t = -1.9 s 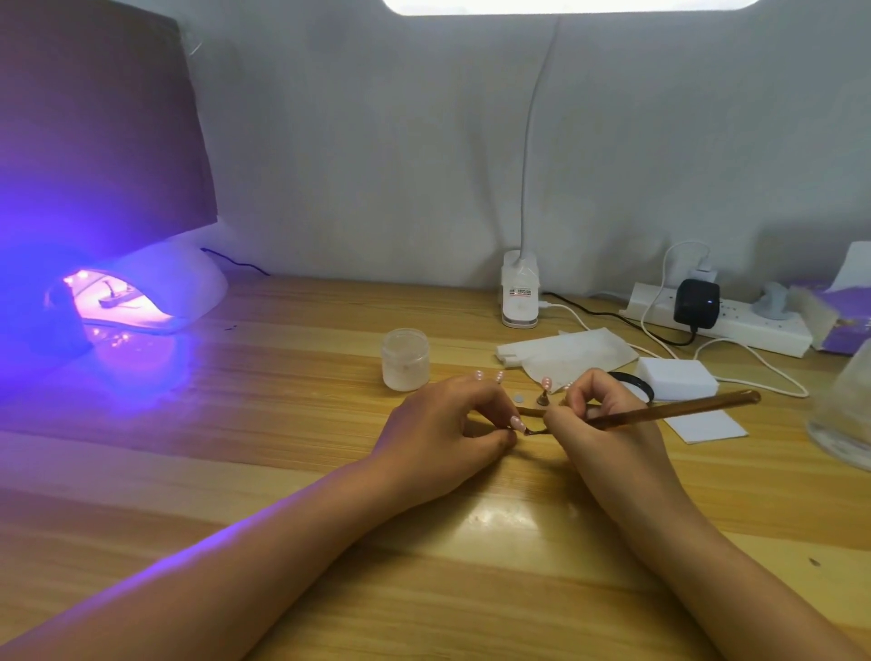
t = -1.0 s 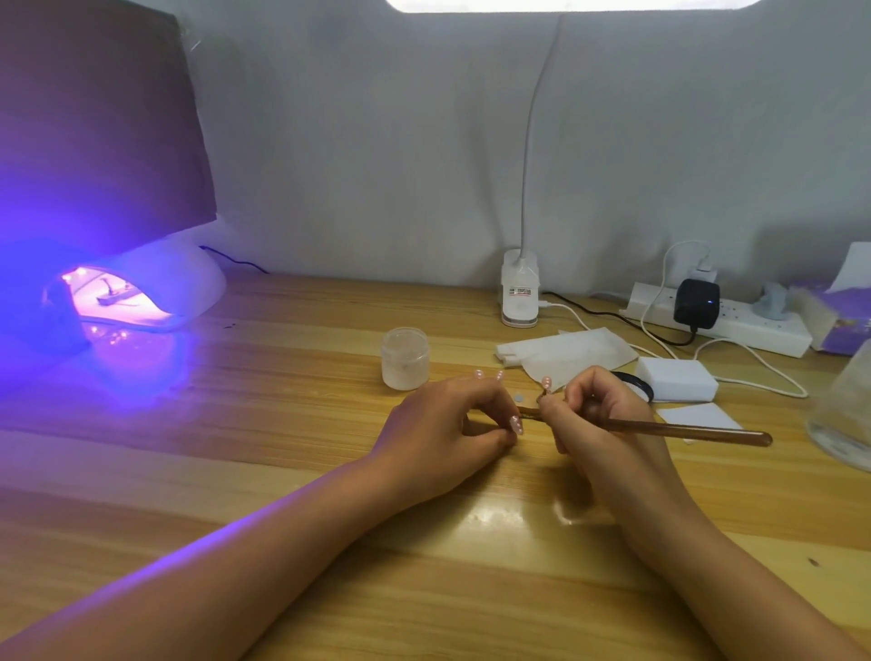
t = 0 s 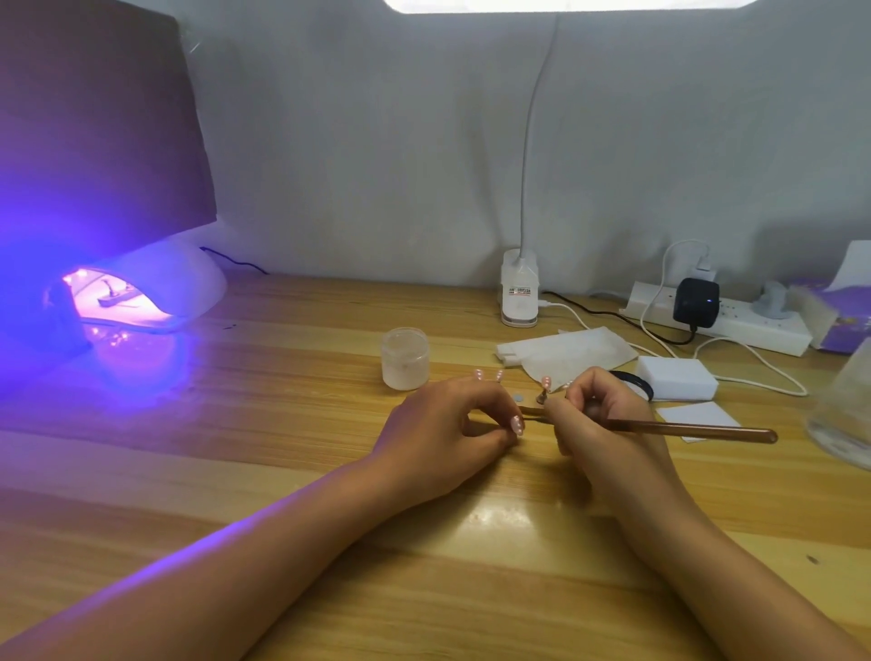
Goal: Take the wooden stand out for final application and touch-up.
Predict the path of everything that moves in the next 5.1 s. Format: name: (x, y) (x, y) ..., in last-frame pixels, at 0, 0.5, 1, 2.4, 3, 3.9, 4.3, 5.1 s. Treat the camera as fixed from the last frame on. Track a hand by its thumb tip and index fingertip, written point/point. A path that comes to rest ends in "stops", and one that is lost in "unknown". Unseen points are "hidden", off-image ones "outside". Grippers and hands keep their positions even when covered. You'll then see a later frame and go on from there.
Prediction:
copper nail brush: (648, 427) (648, 422) (641, 433) (639, 437) (640, 433) (639, 432) (638, 433) (594, 437)
right hand: (542, 399)/(555, 413) (539, 408)/(558, 421) (532, 415)/(551, 422) (528, 405)/(545, 414) (530, 394)/(549, 409) (532, 418)/(554, 423) (530, 399)/(548, 414) (531, 384)/(548, 364)

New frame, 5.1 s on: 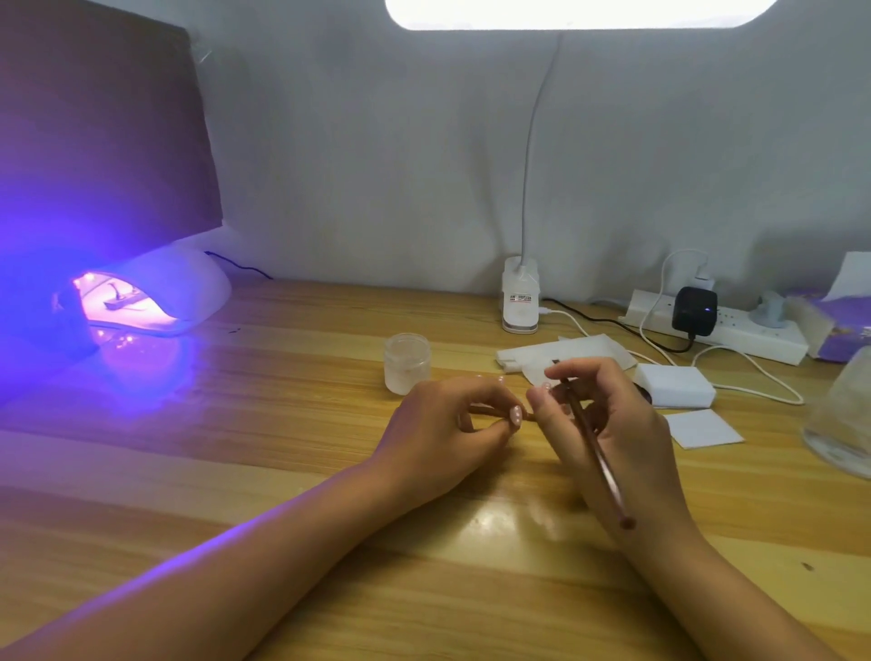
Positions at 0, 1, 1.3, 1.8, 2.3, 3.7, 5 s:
copper nail brush: (592, 443) (575, 440) (572, 441) (557, 454) (556, 442) (527, 472) (537, 442)
small frosted jar: (407, 364) (407, 364) (407, 364) (407, 364) (407, 364) (407, 364) (428, 359)
pink nail tip on metal holder: (516, 416) (554, 393) (552, 394) (534, 410) (519, 396) stops
left hand: (513, 423)/(521, 417) (497, 407)/(471, 349) (497, 418)/(475, 361) (495, 428)/(504, 398) (498, 425)/(501, 383) (496, 403)/(476, 345) (462, 381)/(400, 344)
right hand: (530, 391)/(548, 371) (538, 402)/(559, 366) (538, 403)/(555, 368) (523, 419)/(531, 382) (535, 430)/(540, 376) (514, 448)/(513, 403) (513, 447)/(529, 398)

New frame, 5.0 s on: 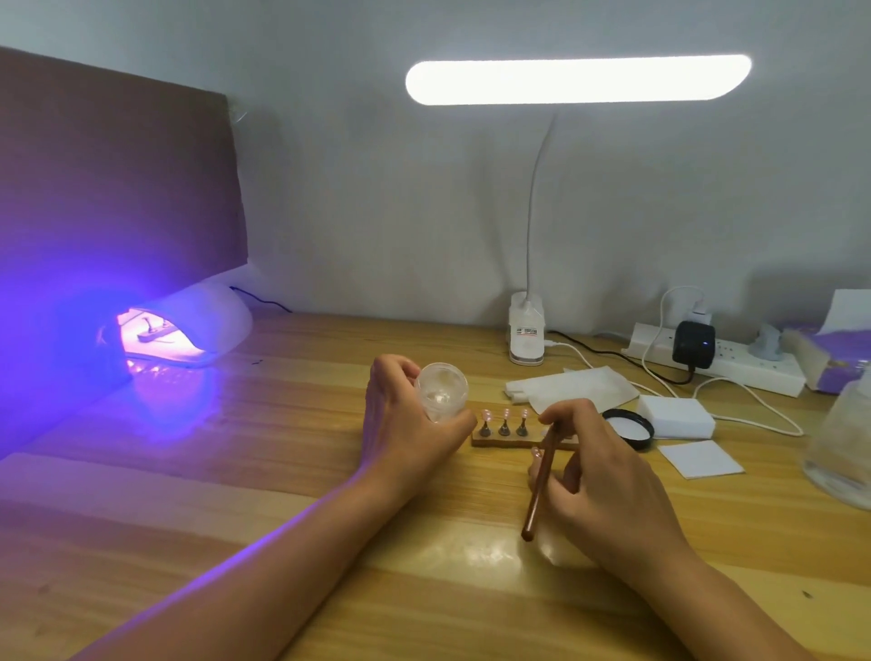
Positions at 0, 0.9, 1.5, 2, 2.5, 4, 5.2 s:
copper nail brush: (544, 470) (573, 469) (586, 486) (610, 454) (608, 439) (636, 451) (628, 455)
small frosted jar: (441, 391) (502, 438) (485, 412) (428, 395) (427, 386) stops
pink nail tip on metal holder: (486, 424) (486, 424) (486, 424) (486, 424) (491, 424) (499, 424) (506, 427)
left hand: (472, 412)/(415, 376) (532, 461)/(485, 405) (517, 438)/(464, 386) (452, 411)/(406, 361) (496, 430)/(490, 419) (503, 426)/(514, 423) (504, 434)/(514, 426)
right hand: (521, 475)/(536, 428) (513, 448)/(525, 439) (521, 442)/(538, 432) (573, 413)/(579, 399) (571, 413)/(570, 424) (564, 414)/(566, 434) (556, 416)/(561, 430)

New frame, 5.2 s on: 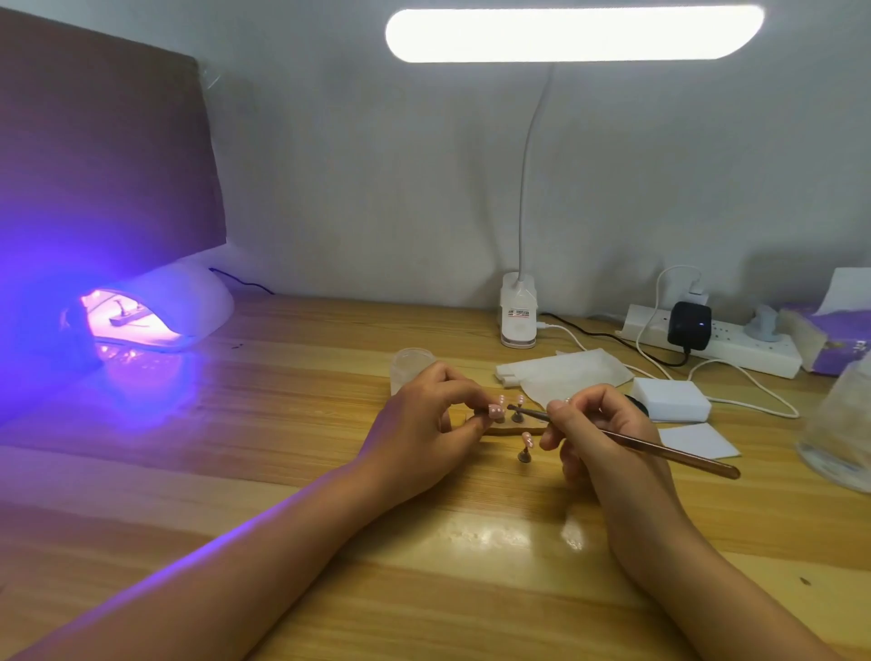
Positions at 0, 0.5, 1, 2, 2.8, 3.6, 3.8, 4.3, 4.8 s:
copper nail brush: (623, 440) (609, 445) (607, 440) (613, 442) (614, 442) (636, 438) (645, 440) (634, 446) (644, 441)
left hand: (494, 419)/(504, 410) (495, 419)/(504, 406) (493, 419)/(504, 404) (498, 419)/(506, 406) (496, 414)/(501, 410) (483, 413)/(477, 377) (495, 437)/(501, 412) (534, 454)/(533, 438) (518, 446)/(519, 445)
right hand: (549, 400)/(554, 414) (538, 403)/(546, 422) (536, 398)/(543, 418) (539, 406)/(546, 423) (540, 406)/(545, 423) (568, 390)/(561, 402) (578, 393)/(564, 399) (543, 397)/(548, 404) (547, 415)/(556, 435)

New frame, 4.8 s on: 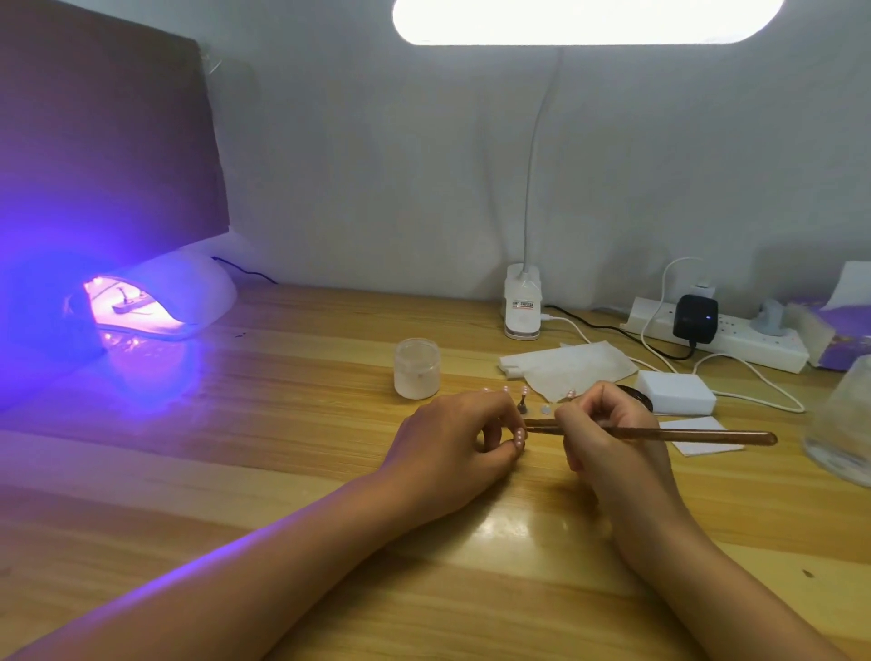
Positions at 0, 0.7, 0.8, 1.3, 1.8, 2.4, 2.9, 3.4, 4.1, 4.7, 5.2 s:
copper nail brush: (649, 433) (633, 438) (632, 436) (642, 420) (637, 421) (637, 422) (662, 425) (672, 426) (597, 424) (577, 454) (575, 436)
small frosted jar: (416, 368) (416, 368) (416, 368) (416, 368) (416, 368) (416, 368) (416, 368) (416, 368) (426, 363) (489, 398) (495, 404)
left hand: (522, 437)/(522, 436) (522, 443)/(525, 440) (522, 443)/(522, 440) (523, 445)/(514, 442) (522, 445)/(514, 444) (521, 446)/(515, 444) (525, 445)/(531, 444) (510, 417)/(502, 395) (456, 374)/(399, 338) (510, 421)/(466, 368) (518, 424)/(474, 373)
right hand: (551, 407)/(560, 426) (534, 430)/(555, 440) (533, 428)/(554, 438) (551, 404)/(564, 411) (552, 410)/(570, 413) (551, 409)/(564, 411) (574, 383)/(577, 387) (584, 368)/(573, 390) (559, 382)/(559, 376) (533, 419)/(541, 419) (534, 407)/(538, 406)

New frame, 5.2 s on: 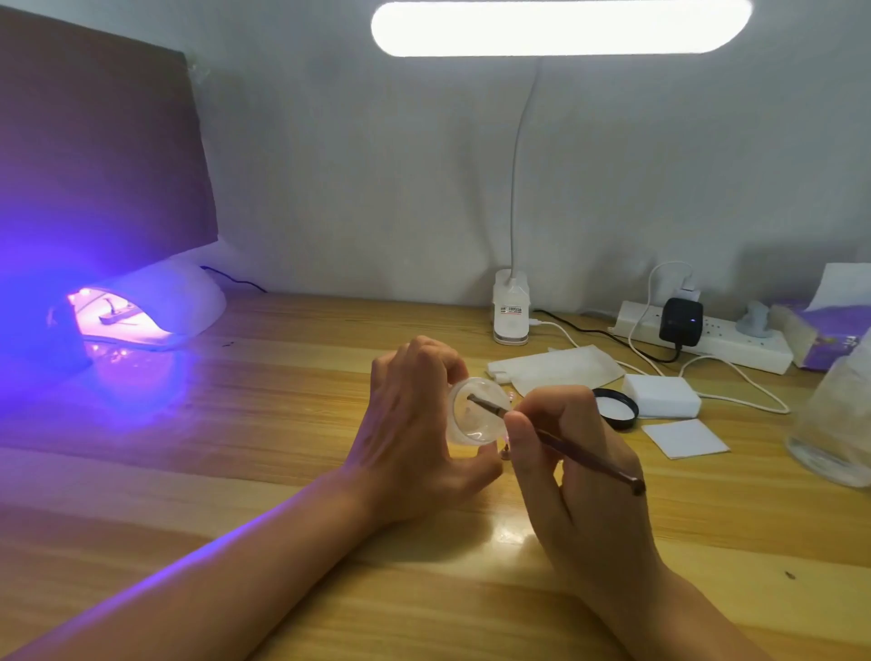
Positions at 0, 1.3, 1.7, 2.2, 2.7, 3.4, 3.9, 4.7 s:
copper nail brush: (554, 442) (633, 414) (625, 418) (627, 424) (626, 426) (642, 420) (563, 462) (589, 446)
small frosted jar: (476, 410) (396, 374) stops
pink nail tip on metal holder: (505, 452) (509, 441) (510, 449) (511, 450) (511, 449) (515, 448) (506, 417) (553, 401)
left hand: (501, 430)/(457, 379) (521, 455)/(513, 437) (513, 457)/(509, 455) (514, 456)/(508, 452) (511, 457)/(501, 452) (514, 452)/(508, 445) (501, 424)/(508, 414) (501, 430)/(486, 357)
right hand: (513, 413)/(517, 412) (553, 398)/(555, 419) (536, 410)/(547, 424) (534, 422)/(549, 440) (534, 424)/(551, 440) (558, 379)/(563, 413) (499, 429)/(515, 383) (541, 409)/(567, 370)

